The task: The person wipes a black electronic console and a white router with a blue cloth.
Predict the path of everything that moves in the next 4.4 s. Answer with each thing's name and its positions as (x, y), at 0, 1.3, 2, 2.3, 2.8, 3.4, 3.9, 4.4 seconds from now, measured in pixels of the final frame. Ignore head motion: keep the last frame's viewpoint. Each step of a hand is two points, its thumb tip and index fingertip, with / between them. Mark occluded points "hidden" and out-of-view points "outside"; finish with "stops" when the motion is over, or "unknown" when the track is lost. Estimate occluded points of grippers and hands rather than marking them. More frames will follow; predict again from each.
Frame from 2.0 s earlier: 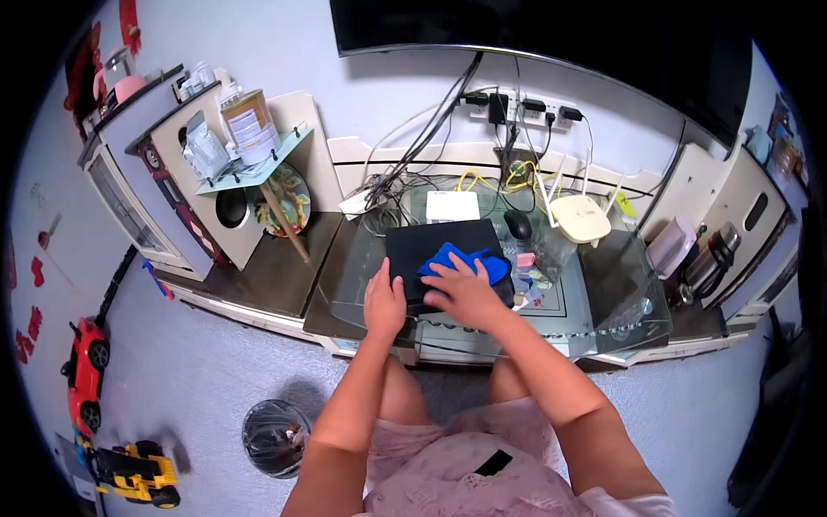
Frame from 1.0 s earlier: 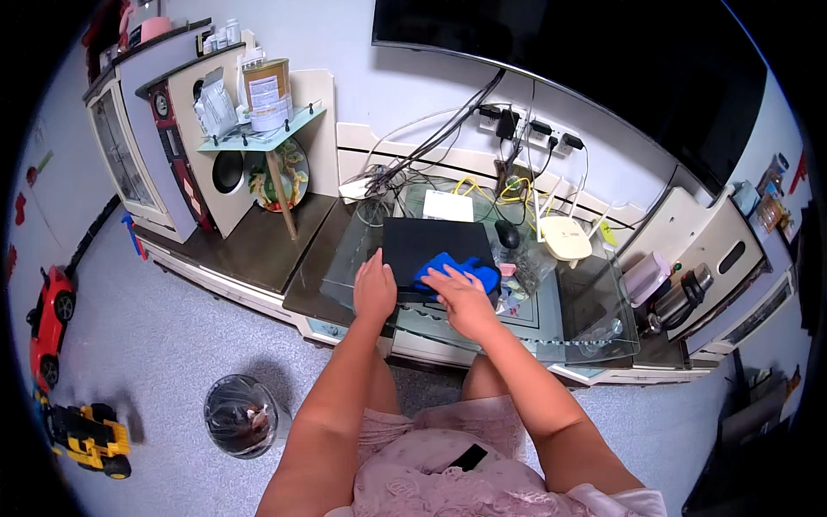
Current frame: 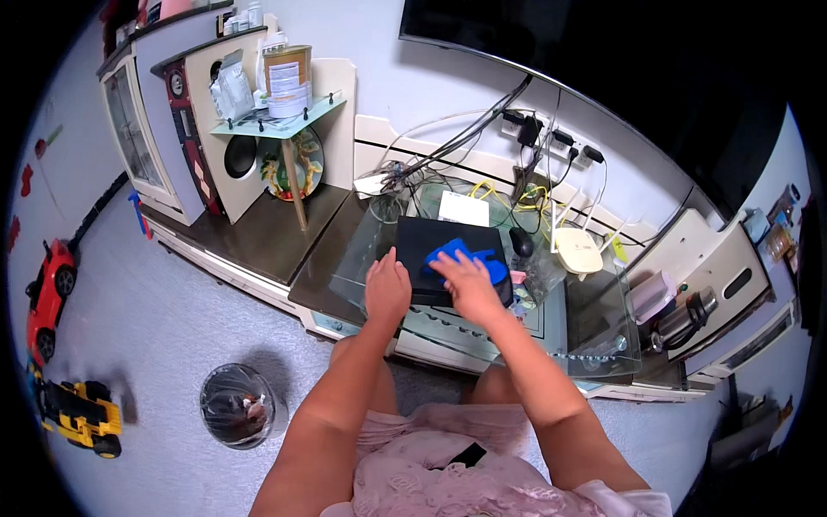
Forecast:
blue cleaning cloth: (464, 264) (483, 263) (485, 238) (488, 282) (430, 231) (470, 272) (489, 233) (473, 274)
left hand: (400, 261)/(390, 245) (405, 254)/(391, 240) (401, 253)/(394, 235) stops
right hand: (448, 281)/(434, 260) (467, 274)/(456, 254) (463, 244)/(462, 223) (471, 298)/(461, 274) (406, 241)/(399, 222) (449, 292)/(439, 268) (468, 230)/(468, 212) (453, 293)/(443, 269)

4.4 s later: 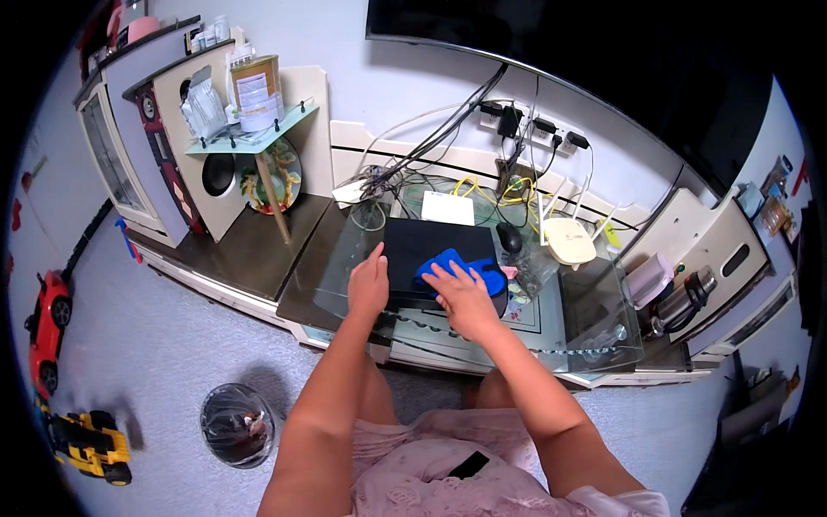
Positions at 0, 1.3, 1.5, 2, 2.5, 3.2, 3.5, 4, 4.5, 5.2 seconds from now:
blue cleaning cloth: (460, 274) (481, 240) (480, 234) (483, 278) (481, 237) (468, 276) (420, 249) (417, 245) (461, 250) (480, 272)
left hand: (382, 254)/(380, 241) (383, 253)/(381, 241) (380, 253)/(378, 241) (380, 251)/(379, 237) (381, 258)/(379, 241) (378, 258)/(377, 242) (375, 252)/(365, 239) (375, 252)/(362, 233) (381, 261)/(374, 242) (382, 259)/(376, 239)
right hand: (441, 295)/(428, 271) (464, 247)/(459, 228) (462, 240)/(462, 221) (467, 292)/(462, 269) (461, 240)/(463, 221) (443, 291)/(433, 267) (393, 266)/(384, 246) (390, 262)/(385, 239) (439, 264)/(430, 242) (459, 287)/(455, 263)

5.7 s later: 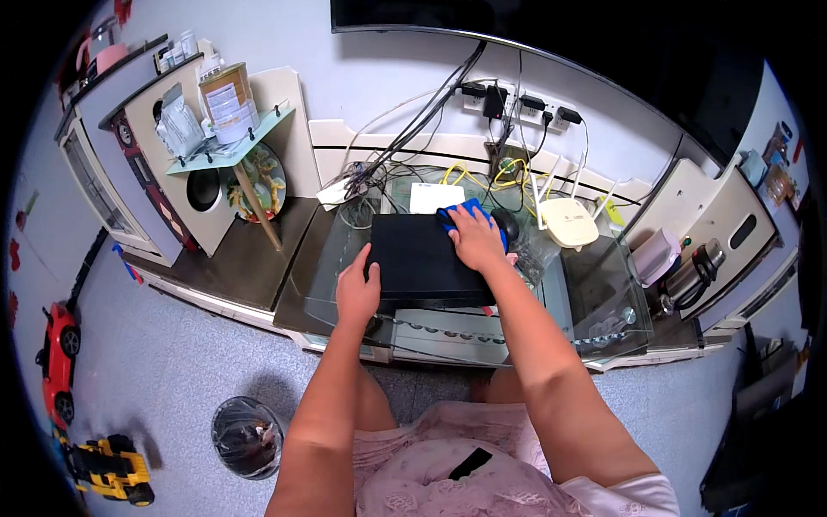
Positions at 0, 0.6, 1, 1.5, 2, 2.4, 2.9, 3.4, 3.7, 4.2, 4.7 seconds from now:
blue cleaning cloth: (472, 224) (468, 270) (427, 234) (433, 265) (471, 223) (474, 250) (470, 228) (472, 248) (461, 268) (401, 230) (463, 245)
left hand: (374, 261)/(368, 241) (378, 260)/(371, 243) (374, 255)/(373, 242) (367, 255)/(367, 243) (371, 255)/(371, 243) (373, 255)/(372, 243) (373, 257)/(372, 244) (374, 258)/(371, 242) (372, 258)/(369, 242) (367, 255)/(350, 239) (374, 260)/(367, 245)
right hand: (453, 230)/(452, 209) (444, 286)/(436, 263) (401, 249)/(393, 229) (410, 289)/(397, 268) (446, 229)/(442, 210) (454, 263)/(449, 241) (449, 237)/(444, 217) (450, 263)/(444, 240) (439, 289)/(425, 268) (377, 244)/(369, 224) (441, 260)/(432, 238)

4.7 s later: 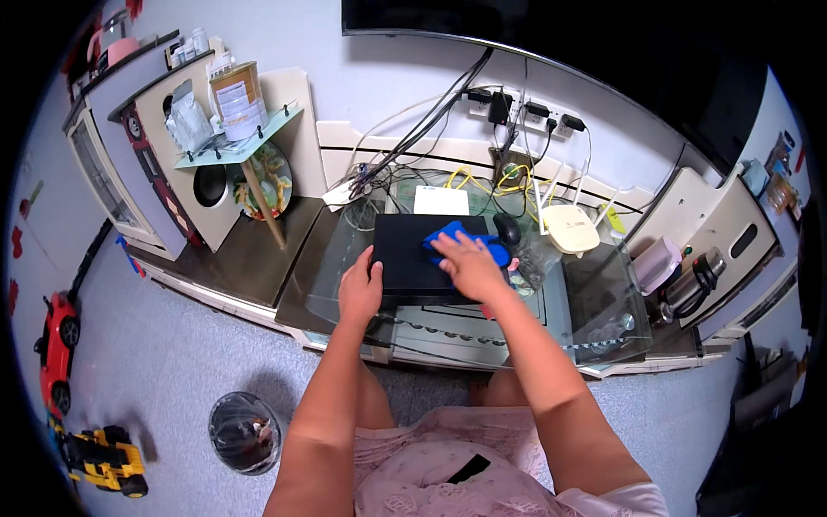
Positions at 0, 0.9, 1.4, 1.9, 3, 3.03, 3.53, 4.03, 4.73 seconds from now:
blue cleaning cloth: (465, 247) (476, 261) (471, 225) (445, 257) (376, 257) (373, 255) (379, 221) (383, 272) (376, 224)
left hand: (377, 259)/(370, 245) (380, 259)/(373, 243) (381, 257)/(375, 242) (380, 258)/(374, 243) (373, 248)/(369, 207) (382, 254)/(382, 218) (398, 222)/(397, 203) (401, 281)/(411, 254) (400, 228)/(404, 207)
right hand: (443, 261)/(436, 239) (467, 275)/(458, 255) (449, 228)/(446, 210) (424, 276)/(413, 255) (470, 231)/(456, 222) (472, 234)/(463, 223) (454, 256)/(455, 239) stops

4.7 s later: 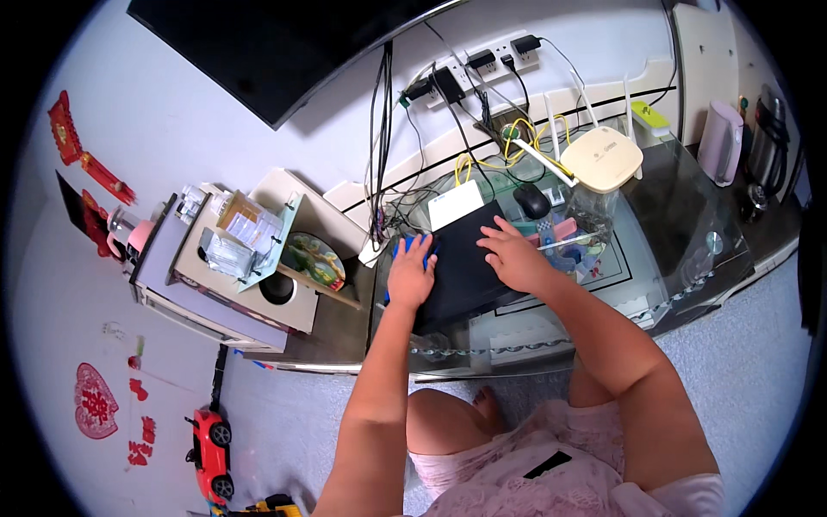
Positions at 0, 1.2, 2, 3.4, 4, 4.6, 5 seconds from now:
blue cleaning cloth: (408, 262) (444, 276) (414, 248) (456, 274) (469, 232) (440, 299) (412, 251)
left hand: (433, 254)/(428, 233) (480, 272)/(480, 245) (428, 238)/(421, 221) (490, 271)/(490, 243) (502, 226)/(498, 202) (475, 289)/(471, 260) (428, 248)/(422, 228)
right hand: (490, 253)/(481, 240) (506, 227)/(506, 206) (504, 230)/(506, 210) (504, 228)/(504, 209) (511, 220)/(515, 207) stops

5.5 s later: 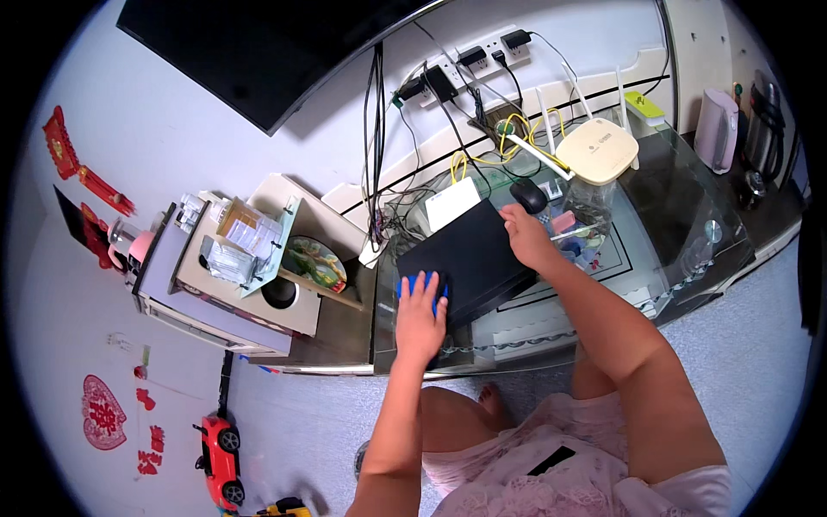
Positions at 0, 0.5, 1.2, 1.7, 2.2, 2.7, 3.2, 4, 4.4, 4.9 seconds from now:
blue cleaning cloth: (421, 301) (414, 269) (437, 309) (442, 238) (478, 280) (483, 234) (499, 268) (486, 233) (520, 270) (575, 262)
left hand: (442, 296)/(434, 271) (442, 257)/(433, 235) (470, 298)/(465, 268) (476, 223)/(466, 202) (440, 257)/(436, 237) (431, 271)/(421, 256) (429, 265)/(419, 251) (434, 263)/(423, 249) stops
right hand: (509, 219)/(506, 207) (507, 220)/(505, 208) (505, 220)/(504, 208) (506, 222)/(503, 209) (504, 218)/(505, 201) (451, 231)/(465, 204) (470, 267)/(477, 235) (462, 231)/(470, 205) (499, 264)/(502, 234) (561, 257)/(557, 232)

